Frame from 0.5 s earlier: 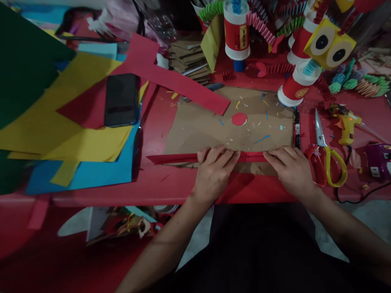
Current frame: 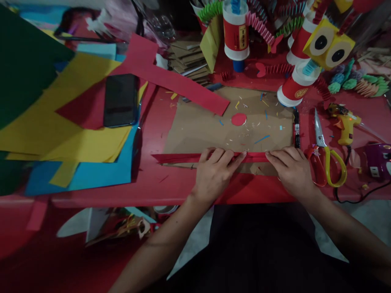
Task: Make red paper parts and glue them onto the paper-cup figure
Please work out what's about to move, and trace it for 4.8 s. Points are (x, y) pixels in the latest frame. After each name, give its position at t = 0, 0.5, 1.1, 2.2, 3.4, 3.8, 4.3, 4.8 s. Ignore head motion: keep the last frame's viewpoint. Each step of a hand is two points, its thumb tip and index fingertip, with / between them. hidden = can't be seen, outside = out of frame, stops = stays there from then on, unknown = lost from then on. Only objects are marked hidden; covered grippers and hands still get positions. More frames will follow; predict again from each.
left hand: (235, 161)/(247, 154) (237, 163)/(248, 154) (240, 159)/(248, 160) (196, 157)/(207, 152) (234, 172)/(232, 146) (191, 162)/(180, 143) (232, 152)/(236, 152) (235, 155)/(239, 156)
right hand: (274, 159)/(261, 155) (266, 157)/(261, 157) (260, 167)/(247, 154) (248, 175)/(244, 151) (250, 174)/(244, 152) (249, 173)/(243, 151) (267, 155)/(260, 152) (268, 155)/(263, 158)

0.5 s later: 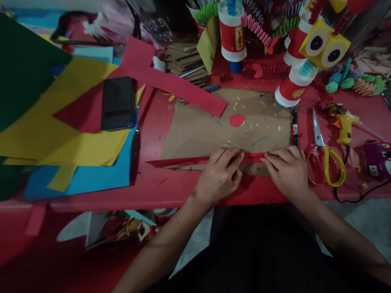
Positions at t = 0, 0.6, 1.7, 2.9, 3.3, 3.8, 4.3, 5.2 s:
left hand: (236, 164)/(246, 155) (239, 160)/(247, 161) (194, 159)/(205, 154) (232, 173)/(231, 148) (189, 164)/(178, 145) (231, 154)/(234, 153) (234, 156)/(238, 157) (228, 168)/(242, 165)
right hand: (264, 158)/(260, 157) (259, 168)/(246, 155) (247, 176)/(242, 152) (249, 174)/(243, 153) (248, 174)/(242, 152) (266, 156)/(259, 152) (267, 155)/(262, 159) (271, 170)/(259, 165)

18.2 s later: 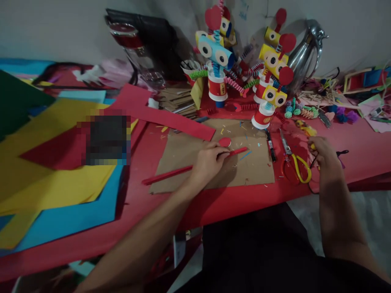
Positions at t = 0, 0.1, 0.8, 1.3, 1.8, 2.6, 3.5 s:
yellow hot glue gun: (309, 133) (325, 133) (262, 156) (260, 157) (263, 154) (254, 156) (230, 163)
left hand: (226, 153)/(231, 153) (227, 154)/(232, 152) (227, 153)/(233, 152) (228, 153)/(233, 152) (227, 153)/(233, 152) (196, 164)/(203, 163) (167, 175)/(178, 171)
right hand: (305, 139)/(310, 140) (308, 141)/(316, 139) (257, 164)/(257, 163) (257, 164)/(257, 161) (259, 163)/(260, 158) (252, 164)/(252, 158) (229, 172)/(235, 170)

